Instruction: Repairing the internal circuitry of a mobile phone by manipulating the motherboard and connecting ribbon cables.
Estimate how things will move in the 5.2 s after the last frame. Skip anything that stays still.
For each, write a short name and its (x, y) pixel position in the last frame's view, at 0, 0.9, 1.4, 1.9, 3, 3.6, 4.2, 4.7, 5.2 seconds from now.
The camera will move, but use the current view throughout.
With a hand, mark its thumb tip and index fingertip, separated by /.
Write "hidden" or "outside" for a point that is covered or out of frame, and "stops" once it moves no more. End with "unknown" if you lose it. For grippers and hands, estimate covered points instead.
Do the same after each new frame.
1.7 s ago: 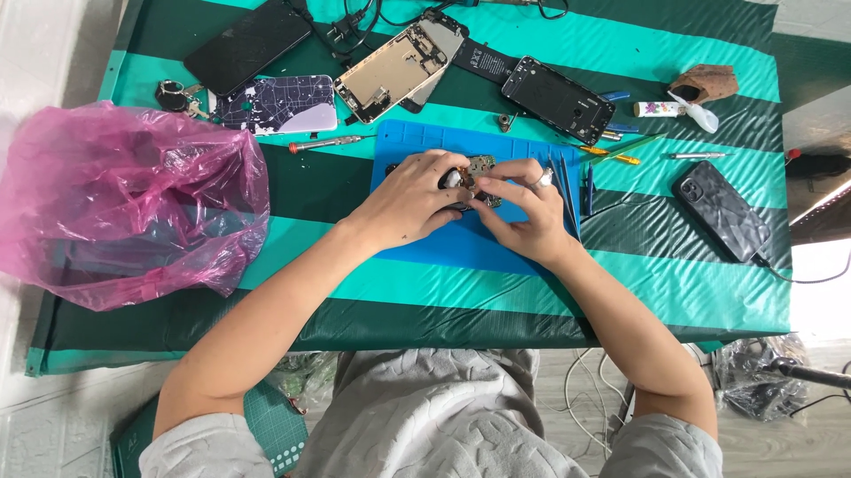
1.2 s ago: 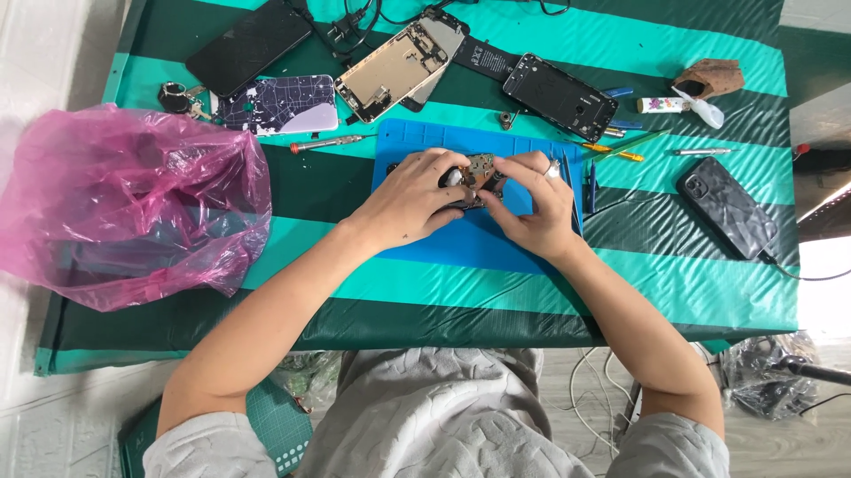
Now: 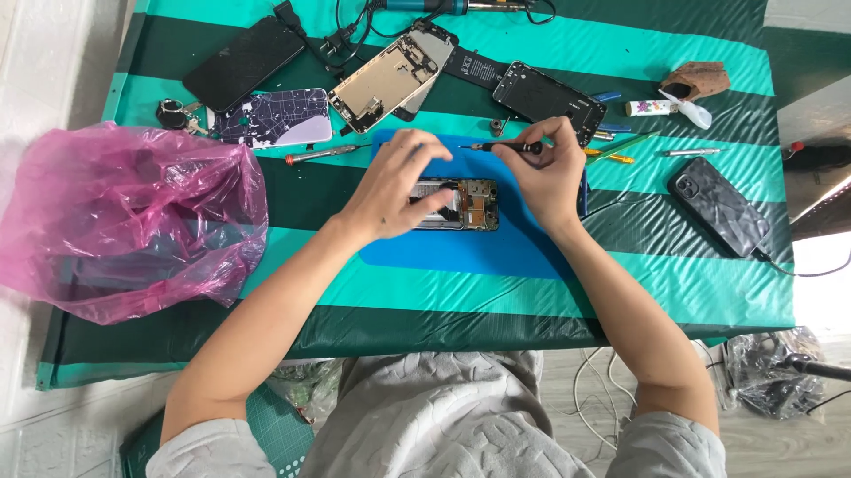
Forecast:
black precision screwdriver: (511, 147) (517, 164) hidden hidden (481, 189) stops
left hand: (453, 201)/(449, 162) (462, 231)/(473, 166) (461, 230)/(455, 196) stops
right hand: (498, 146)/(530, 141) (497, 173)/(526, 137) (474, 199)/(491, 178) (474, 197)/(491, 180) (469, 195)/(474, 176) (466, 190)/(474, 170) (485, 189)/(478, 174) (469, 196)/(472, 178) (471, 192)/(474, 171)

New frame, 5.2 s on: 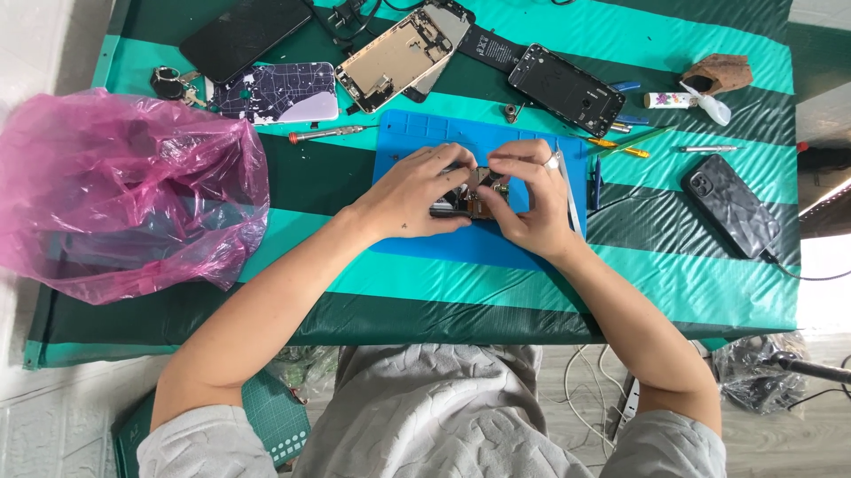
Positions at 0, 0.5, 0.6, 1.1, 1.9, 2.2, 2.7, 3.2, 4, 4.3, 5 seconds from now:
black precision screwdriver: (489, 179) (492, 178) (492, 177) (499, 175) (511, 148) (515, 148) (544, 151) (517, 166) stops
left hand: (468, 220)/(470, 184) (467, 220)/(471, 186) (466, 221)/(472, 185) (468, 220)/(468, 187) (469, 201)/(466, 112) (469, 202)/(467, 111) (468, 209)/(475, 126) (472, 220)/(472, 183) (475, 215)/(467, 197) stops
right hand: (484, 183)/(491, 161) (481, 188)/(494, 160) (489, 180)/(495, 157) (488, 186)/(505, 157) (497, 150)/(520, 146) (500, 148)/(523, 144) (530, 145)/(552, 129) (498, 176)/(517, 162) (503, 162)/(519, 153) stops

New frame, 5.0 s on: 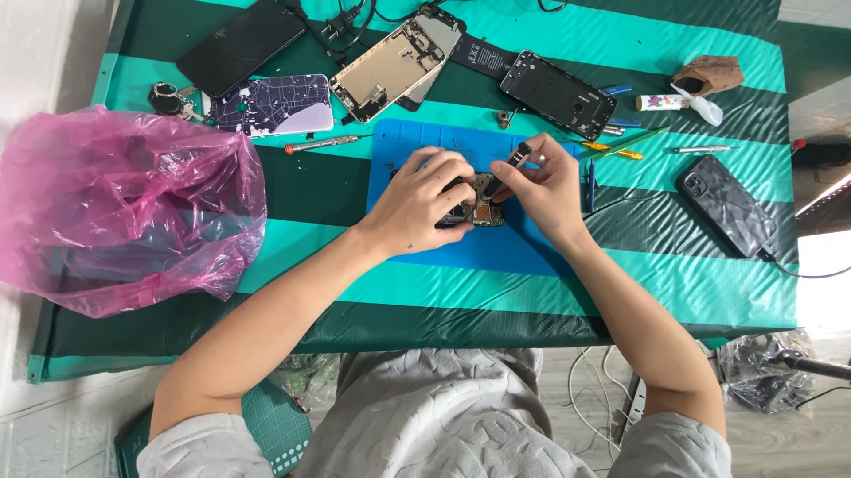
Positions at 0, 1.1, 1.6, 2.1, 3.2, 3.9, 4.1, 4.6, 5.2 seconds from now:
black precision screwdriver: (507, 170) (509, 168) (520, 167) (526, 162) (499, 156) (502, 156) (498, 159) (510, 162) (511, 164)
left hand: (472, 217)/(461, 204) (471, 208)/(458, 213) (463, 207)/(459, 213) (442, 171)/(443, 178) (465, 217)/(462, 199) stops
right hand: (494, 163)/(509, 161) (496, 159)/(508, 164) (513, 152)/(526, 152) (519, 148)/(528, 142) (497, 147)/(498, 135) (502, 140)/(499, 134) (499, 144)/(499, 134) (509, 151)/(517, 145) (515, 151)/(518, 147)

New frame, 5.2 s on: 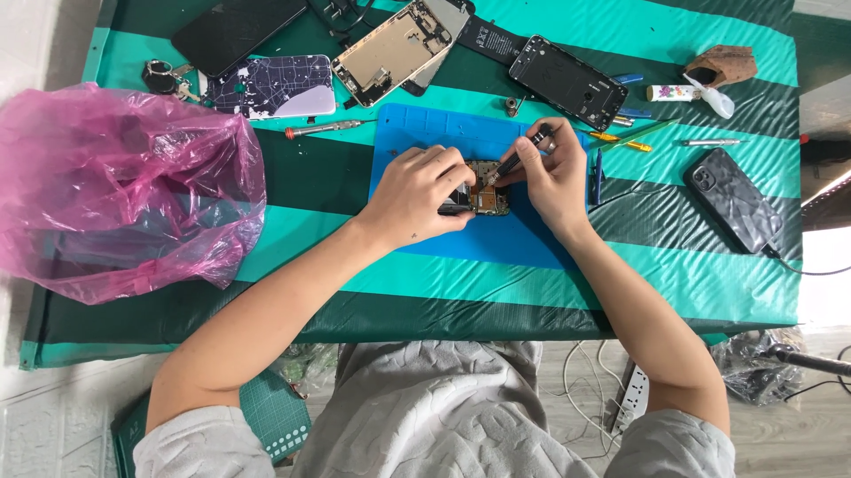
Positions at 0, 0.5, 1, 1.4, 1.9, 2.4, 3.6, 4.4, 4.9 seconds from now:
black precision screwdriver: (520, 154) (521, 157) (514, 151) (545, 159) (494, 201) (497, 200) (502, 205) (492, 200) (503, 191)
left hand: (467, 209)/(466, 186) (468, 209)/(465, 186) (468, 206)/(466, 185) (468, 210)/(469, 182) (461, 201)/(463, 188) (453, 190)/(463, 199) (463, 200)/(456, 202) (458, 192)/(458, 202) (454, 187)/(460, 189)
right hand: (525, 140)/(528, 136) (522, 142)/(525, 139) (517, 132)/(517, 132) (555, 127)/(541, 105) (496, 187)/(478, 185) (490, 191)/(480, 187) (484, 195)/(474, 188) (484, 192)/(471, 193) (493, 182)/(479, 190)

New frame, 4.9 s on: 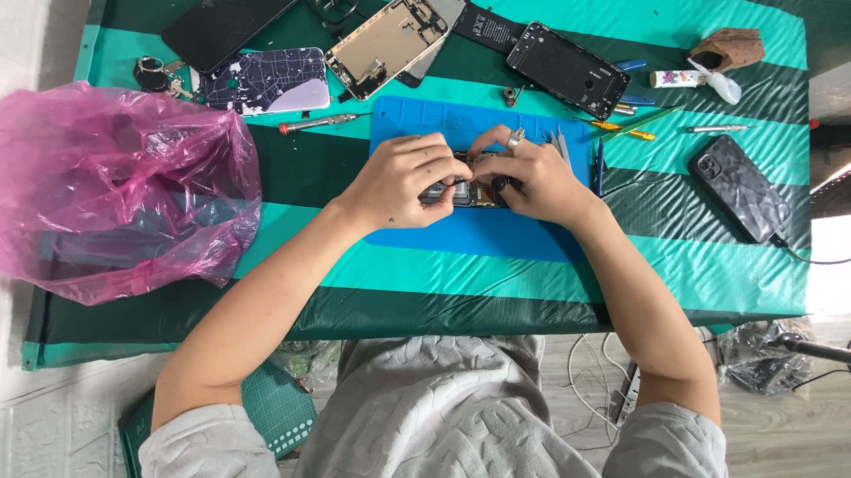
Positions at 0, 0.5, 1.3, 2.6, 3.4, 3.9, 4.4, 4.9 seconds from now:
black precision screwdriver: (501, 183) (487, 177) (509, 161) (515, 162) (509, 197) (499, 213) stops
left hand: (451, 181)/(456, 183) (444, 176)/(449, 175) (463, 168)/(457, 183) (464, 180)/(459, 189) (459, 191)/(453, 191) (463, 185)/(458, 190) (464, 183)/(460, 189) (460, 189)/(462, 191)
right hand: (492, 175)/(477, 183) (485, 175)/(475, 181) (478, 163)/(479, 154) (484, 159)/(482, 151) (479, 203)/(488, 196) (476, 217)/(475, 208) stops

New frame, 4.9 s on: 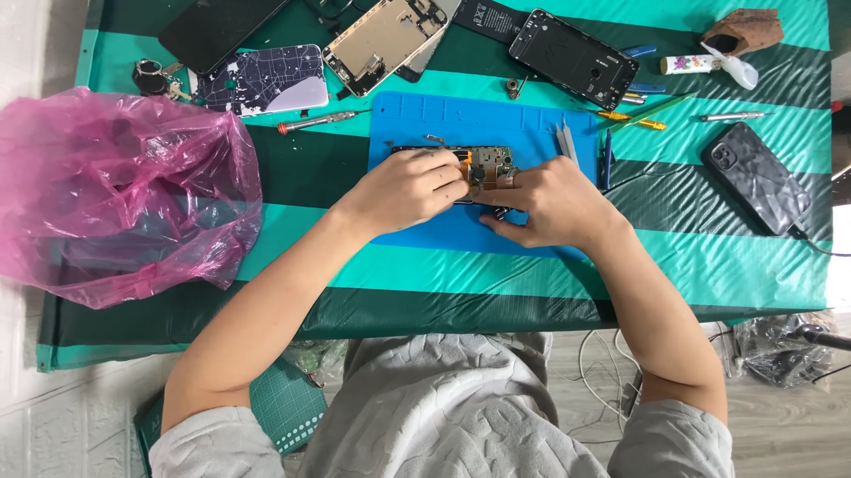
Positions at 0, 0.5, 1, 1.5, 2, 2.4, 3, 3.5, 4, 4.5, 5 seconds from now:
black precision screwdriver: (500, 212) (503, 213) (518, 199) (504, 203) (503, 203) (501, 206) (495, 209) (493, 216) (494, 210) (505, 205) (500, 206)
right hand: (481, 218)/(477, 205) (485, 221)/(478, 203) (503, 199)/(501, 192) (490, 198)/(486, 192) (490, 199)/(490, 191) (487, 200)/(482, 192) (487, 185)/(486, 192) (484, 191)/(489, 196) (482, 197)/(479, 188) (483, 197)/(483, 197) (492, 200)/(490, 196)

